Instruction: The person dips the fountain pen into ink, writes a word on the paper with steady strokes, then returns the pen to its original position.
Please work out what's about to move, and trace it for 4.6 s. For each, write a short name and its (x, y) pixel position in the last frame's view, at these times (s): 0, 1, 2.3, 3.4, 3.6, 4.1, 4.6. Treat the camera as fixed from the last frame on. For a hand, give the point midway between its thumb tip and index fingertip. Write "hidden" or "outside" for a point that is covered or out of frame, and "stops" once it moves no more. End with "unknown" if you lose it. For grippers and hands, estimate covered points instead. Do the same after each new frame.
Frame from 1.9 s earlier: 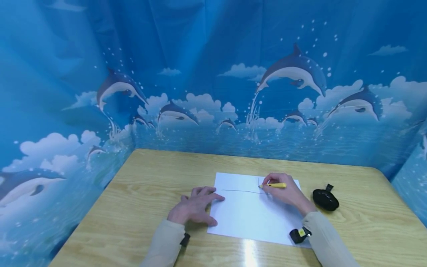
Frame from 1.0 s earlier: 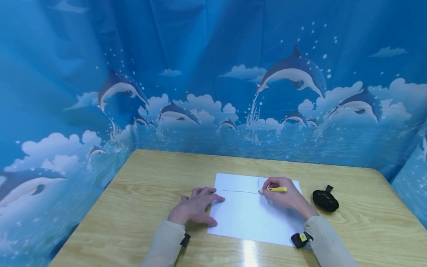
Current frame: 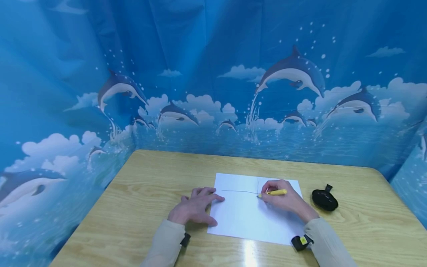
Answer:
yellow fountain pen: (273, 193) (270, 198) (267, 202) (261, 209) (260, 210) (255, 214) (251, 217)
right hand: (261, 196) (258, 202) (255, 207) (248, 216) (247, 218) (243, 222) (239, 225)

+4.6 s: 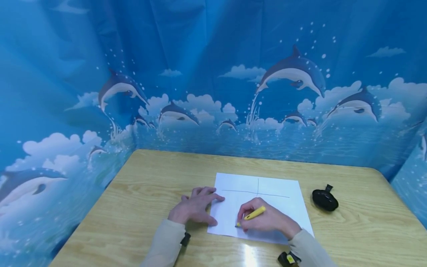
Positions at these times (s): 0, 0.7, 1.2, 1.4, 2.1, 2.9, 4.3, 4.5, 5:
yellow fountain pen: (251, 217) (251, 217) (274, 196) (274, 195) (273, 194) (274, 195) (275, 198) stops
right hand: (239, 225) (238, 225) (260, 195) (262, 195) (261, 194) (262, 195) (263, 198) stops

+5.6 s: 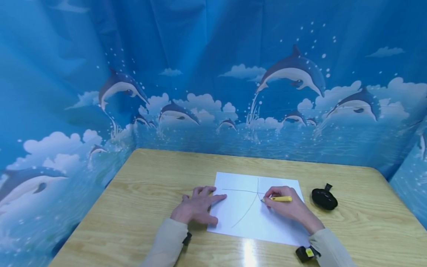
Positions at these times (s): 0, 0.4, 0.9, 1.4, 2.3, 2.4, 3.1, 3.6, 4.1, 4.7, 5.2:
yellow fountain pen: (277, 199) (278, 201) (280, 202) (281, 205) (283, 208) (283, 209) (286, 213) (288, 218) (291, 220) (292, 220) (294, 222)
right hand: (264, 200) (264, 202) (265, 205) (266, 207) (268, 212) (268, 212) (271, 218) (273, 222) (275, 224) (277, 226) (280, 230)

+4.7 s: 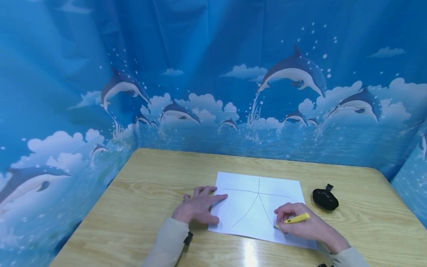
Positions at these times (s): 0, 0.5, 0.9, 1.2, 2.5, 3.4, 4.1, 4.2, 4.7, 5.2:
yellow fountain pen: (293, 220) (294, 221) (295, 219) (295, 213) (302, 203) (307, 199) (329, 199) (331, 199) (341, 193) (338, 192)
right hand: (278, 226) (281, 229) (279, 224) (280, 212) (296, 200) (309, 206) (329, 202) (331, 200) (343, 195) (343, 196)

